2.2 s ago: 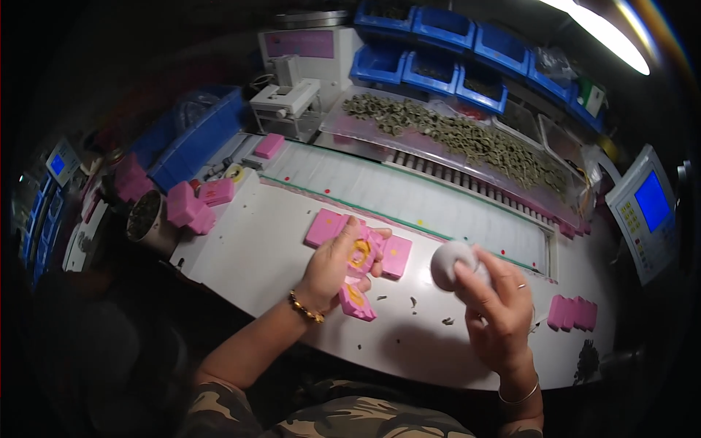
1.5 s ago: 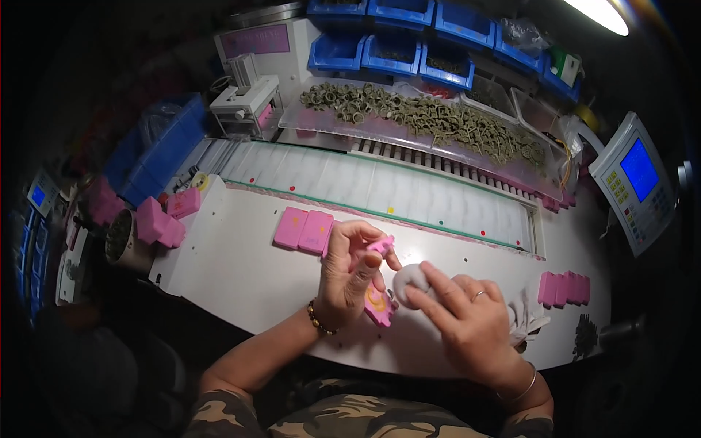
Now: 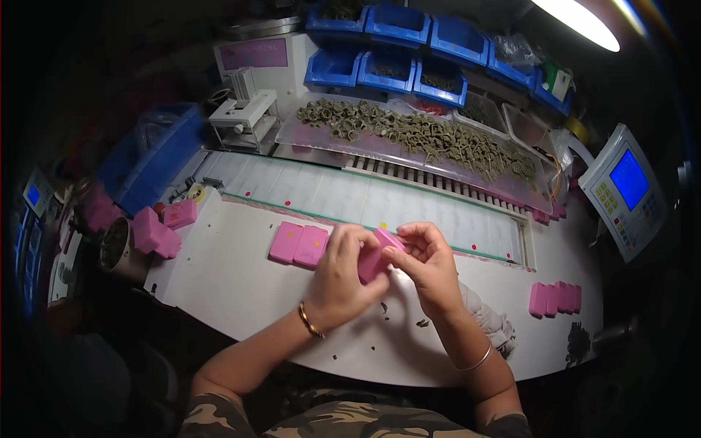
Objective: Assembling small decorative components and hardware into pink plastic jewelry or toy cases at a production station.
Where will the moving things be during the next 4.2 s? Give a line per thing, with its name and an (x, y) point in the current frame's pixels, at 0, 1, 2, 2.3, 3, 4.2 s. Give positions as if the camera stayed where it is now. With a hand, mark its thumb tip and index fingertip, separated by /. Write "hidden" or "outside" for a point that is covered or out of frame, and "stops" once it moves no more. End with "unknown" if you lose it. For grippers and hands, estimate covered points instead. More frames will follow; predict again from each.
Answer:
pink rubber mold: (378, 255) (227, 162) stops
pink rubber mold: hidden (400, 277) (406, 302) (409, 289) (375, 290) (365, 287)
olive green wax ring: hidden hidden hidden (392, 287) (373, 266) (400, 286)
left hand: (378, 267)/(366, 239) (398, 293)/(409, 244) (396, 322)/(396, 292) (395, 311)/(384, 260) (349, 233)/(377, 248) (353, 236)/(364, 254)
right hand: (390, 252)/(403, 230) (390, 313)/(415, 249) (401, 321)/(414, 282) (426, 309)/(434, 266) (359, 349)/(383, 316) (406, 306)/(415, 298)

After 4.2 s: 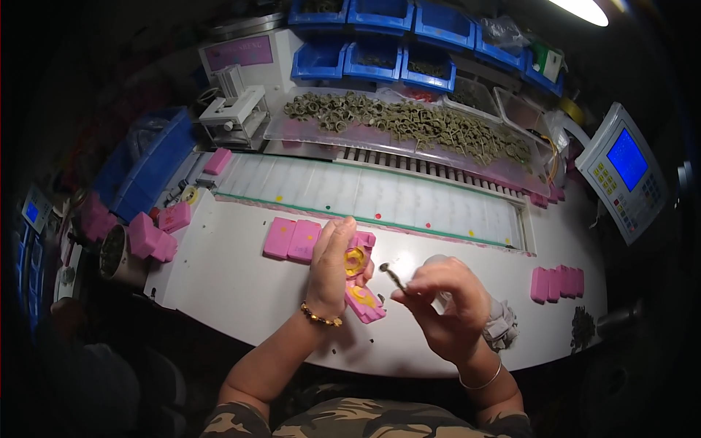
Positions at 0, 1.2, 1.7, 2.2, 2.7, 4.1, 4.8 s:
white cloth powder bag: (493, 318) (493, 318) (445, 289) (436, 279) (445, 267) (470, 296) (470, 296)
pink rubber mold: (360, 278) (194, 278) (100, 243) (302, 279) (371, 285) (411, 278) (409, 280)
olive green wax ring: (392, 276) (189, 221) hidden hidden hidden hidden hidden
left hand: (344, 227)/(357, 245) (187, 237)/(191, 242) (99, 205)/(102, 219) (285, 204)/(334, 229) (351, 219)/(387, 218) (386, 271)/(392, 258) (400, 288)/(400, 268)
right hand: (400, 297)/(408, 288) (434, 282)/(433, 276) (462, 286)/(463, 264) (468, 294)/(444, 262) (442, 305)/(428, 271) (429, 303)/(420, 292) (413, 295)/(435, 263)

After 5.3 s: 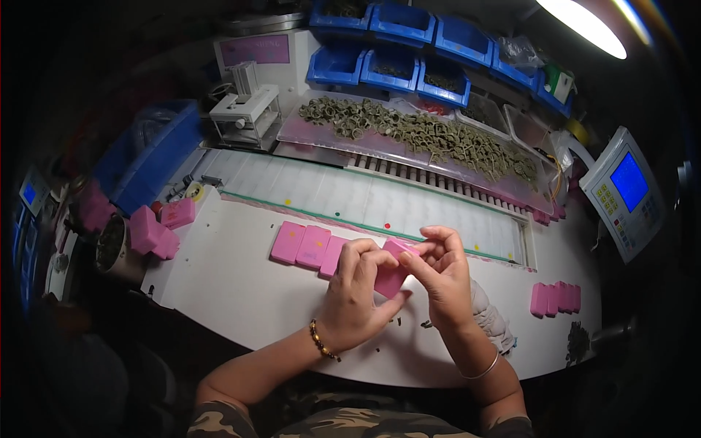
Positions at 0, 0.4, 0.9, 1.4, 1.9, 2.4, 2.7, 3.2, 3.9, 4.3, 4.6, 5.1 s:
white cloth powder bag: (484, 312) (484, 312) (484, 312) (484, 312) (484, 312) (484, 312) (484, 312) (484, 312) (484, 312) (484, 312) (484, 312) (453, 298)
pink rubber mold: (393, 268) (274, 170) (200, 156) stops
pink rubber mold: (334, 256) (334, 260) (391, 261) (380, 263) (398, 307) (380, 282) (380, 298) (367, 277) (369, 334) (320, 304) (127, 263) (96, 204)
olive green wax ring: hidden hidden hidden hidden hidden (378, 264) (382, 278) (380, 292) (398, 282) (342, 265) hidden hidden
left hand: (394, 284)/(381, 255) (282, 179)/(271, 170) (377, 255)/(398, 251) (389, 283)/(395, 235) (388, 322)/(412, 267) (377, 241)/(383, 247) (377, 258)/(369, 270) (365, 232)/(364, 247) (392, 297)/(398, 295) (326, 275)/(327, 268) (126, 225)/(124, 225) (85, 166)/(94, 172)
right hand: (404, 255)/(423, 229) (341, 287)/(348, 243) (394, 288)/(411, 253) (403, 288)/(406, 262) (405, 321)/(407, 281) (371, 334)/(378, 309) (398, 301)/(403, 278) (400, 301)/(407, 295) (400, 310)/(412, 302) (406, 307)/(406, 296) (454, 298)/(455, 274) (461, 317)/(460, 272)

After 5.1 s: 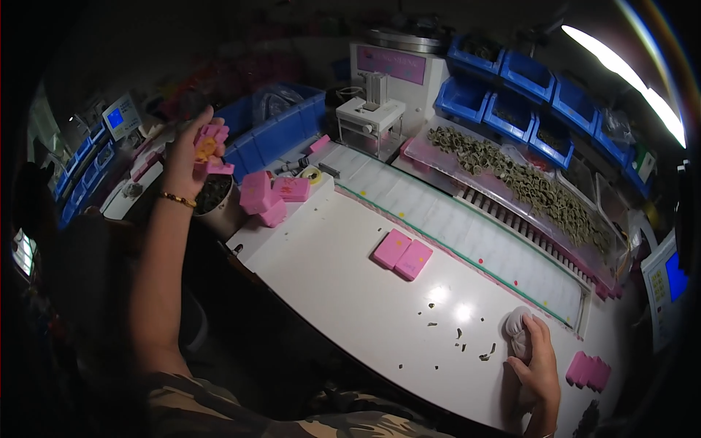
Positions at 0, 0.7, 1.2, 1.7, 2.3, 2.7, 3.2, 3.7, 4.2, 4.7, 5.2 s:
white cloth powder bag: (519, 337) (496, 323) (518, 329) (537, 363) stops
pink rubber mold: (319, 143) (319, 143) (319, 143) (319, 143) (319, 143) (319, 143) (319, 143) (319, 143) (327, 147) (345, 156) (397, 135)
pink rubber mold: (211, 150) (532, 309) (578, 273) (539, 306) (567, 324) (570, 294) (442, 194) (422, 173) stops
left hand: (215, 111)/(220, 121) (479, 272)/(493, 282) (469, 260)/(471, 254) (488, 300)/(488, 294) (485, 334)/(485, 316) (483, 324)/(486, 298) (415, 209)/(410, 192) (375, 147)/(364, 145) (323, 151)/(317, 150) (350, 137)/(338, 132) (403, 277)/(433, 244)
right hand: (512, 361)/(526, 319) (498, 346)/(490, 320) (518, 353)/(513, 326) (489, 349)/(493, 341) (496, 341)/(515, 327) (501, 311)/(525, 300) (480, 311)/(499, 288) (482, 316)/(497, 295) (483, 321)/(495, 302) (484, 323)/(497, 304) (477, 328)/(486, 310)

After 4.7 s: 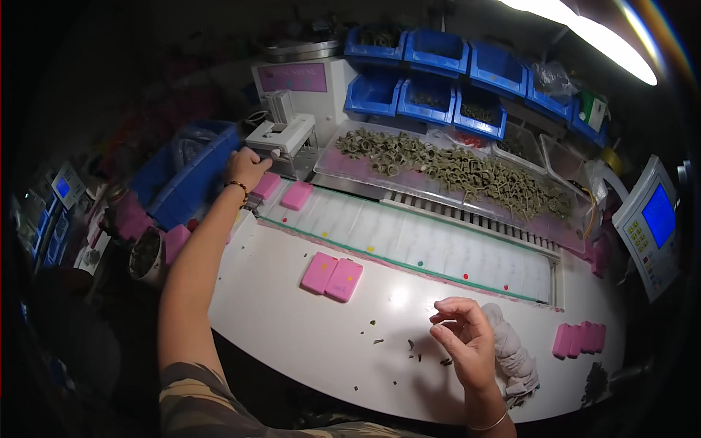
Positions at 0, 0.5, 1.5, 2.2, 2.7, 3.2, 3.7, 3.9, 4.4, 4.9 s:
white cloth powder bag: (512, 353) (512, 353) (512, 353) (512, 353) (512, 353) (512, 353) (512, 353) (512, 353) (494, 331) (496, 334)
pink rubber mold: (264, 185) (299, 156) hidden hidden hidden hidden hidden hidden hidden hidden
pink rubber mold: (344, 279) (348, 283) (444, 335) (415, 338) (414, 342) (404, 372) (409, 368) (371, 347) (136, 267) (199, 222)
olive green wax ring: hidden hidden (418, 332) (412, 317) (412, 331) (444, 323) (430, 324) (399, 312) hidden hidden
left hand: (267, 164)/(255, 161) (341, 297)/(363, 258) (426, 360)/(436, 315) (403, 283)/(418, 304) (405, 292)/(411, 303) (419, 321)/(428, 327) (423, 334)/(428, 332) (385, 322)/(389, 317) (143, 241)/(140, 246) (177, 178)/(197, 196)
right hand: (432, 332)/(442, 310) (423, 339)/(429, 318) (463, 350)/(471, 310) (411, 367)/(423, 354) (424, 343)/(433, 336) (451, 347)/(455, 343) (432, 340)/(433, 342) (430, 342)/(431, 338) (492, 328)/(497, 314) (494, 354)/(503, 306)

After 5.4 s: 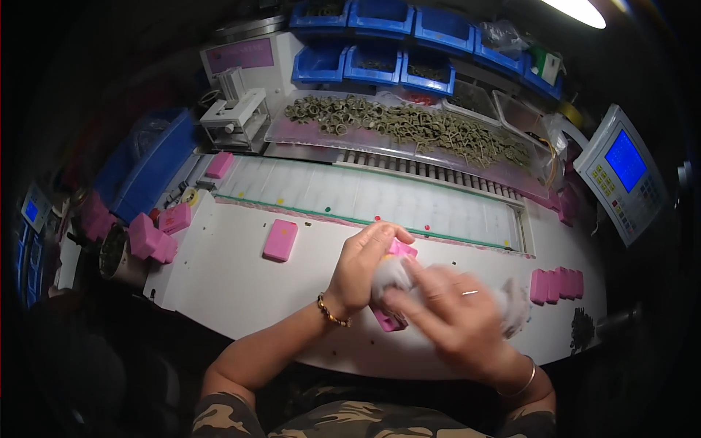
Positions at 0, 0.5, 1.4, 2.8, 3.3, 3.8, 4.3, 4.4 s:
white cloth powder bag: (411, 287) (439, 283) (488, 283) stops
pink rubber mold: (394, 287) (369, 263) (416, 300) (300, 168) stops
pink rubber mold: (280, 240) (280, 240) (280, 240) (389, 295) (383, 279) (385, 284) (375, 321) (381, 320)
olive green wax ring: hidden hidden hidden hidden hidden (380, 279) (405, 261) (405, 263)
left hand: (383, 229)/(400, 241) (369, 226)/(366, 230) (382, 333)/(402, 291) (393, 324)/(417, 248) (385, 229)/(382, 244) (370, 229)/(371, 248) (386, 261)/(397, 268) (397, 277)/(401, 274)
right hand: (439, 305)/(421, 285) (445, 307)/(429, 287) (422, 310)/(424, 287) (397, 319)/(402, 272) (373, 329)/(379, 307) (395, 288)/(402, 276) (424, 290)/(423, 280) (417, 295)/(416, 285)

